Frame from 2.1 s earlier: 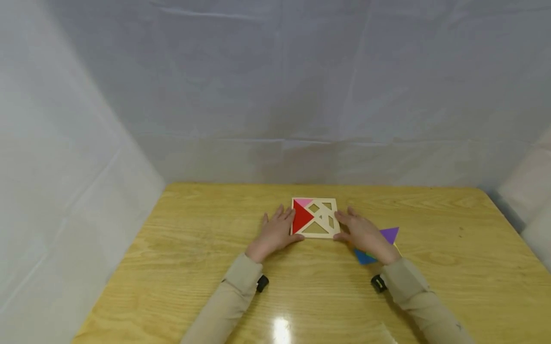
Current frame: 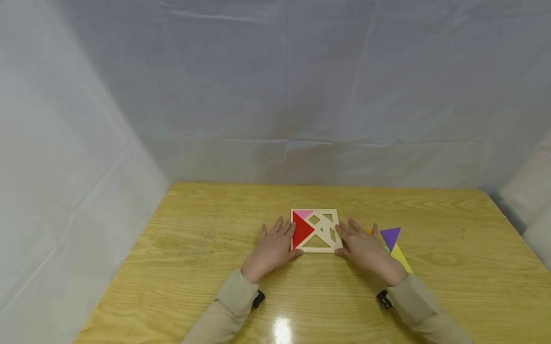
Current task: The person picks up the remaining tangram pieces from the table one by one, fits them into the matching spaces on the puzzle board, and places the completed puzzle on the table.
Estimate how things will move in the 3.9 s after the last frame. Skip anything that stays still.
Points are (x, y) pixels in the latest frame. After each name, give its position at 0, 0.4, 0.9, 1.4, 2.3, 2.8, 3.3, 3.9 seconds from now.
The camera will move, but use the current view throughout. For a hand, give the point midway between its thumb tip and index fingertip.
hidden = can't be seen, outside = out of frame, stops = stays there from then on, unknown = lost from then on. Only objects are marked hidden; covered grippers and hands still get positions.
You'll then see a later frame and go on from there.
wooden tangram puzzle board: (315, 229) (316, 234) (316, 237) (319, 241) (322, 247) stops
right hand: (327, 236) (327, 240) (327, 244) (330, 249) (333, 255) stops

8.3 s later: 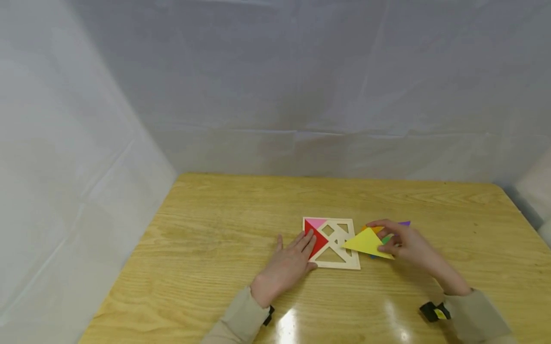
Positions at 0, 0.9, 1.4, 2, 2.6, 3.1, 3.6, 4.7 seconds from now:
large yellow triangle piece: (367, 244) (348, 254) (342, 254) (332, 256) stops
right hand: (363, 235) (342, 243) (336, 244) (326, 245) (325, 245) (325, 246) (327, 249) (352, 221)

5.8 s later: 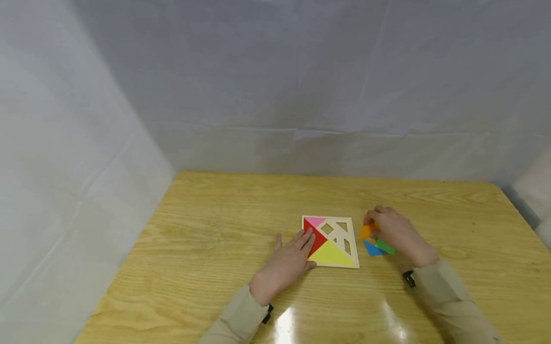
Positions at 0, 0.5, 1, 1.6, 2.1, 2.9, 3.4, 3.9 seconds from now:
orange parallelogram piece: (368, 230) (369, 230) (366, 223) (367, 225) (358, 230) (349, 238) (349, 243) (350, 245)
right hand: (358, 230) (359, 231) (350, 216) (349, 215) (341, 218) (337, 225) (335, 230) (335, 232)

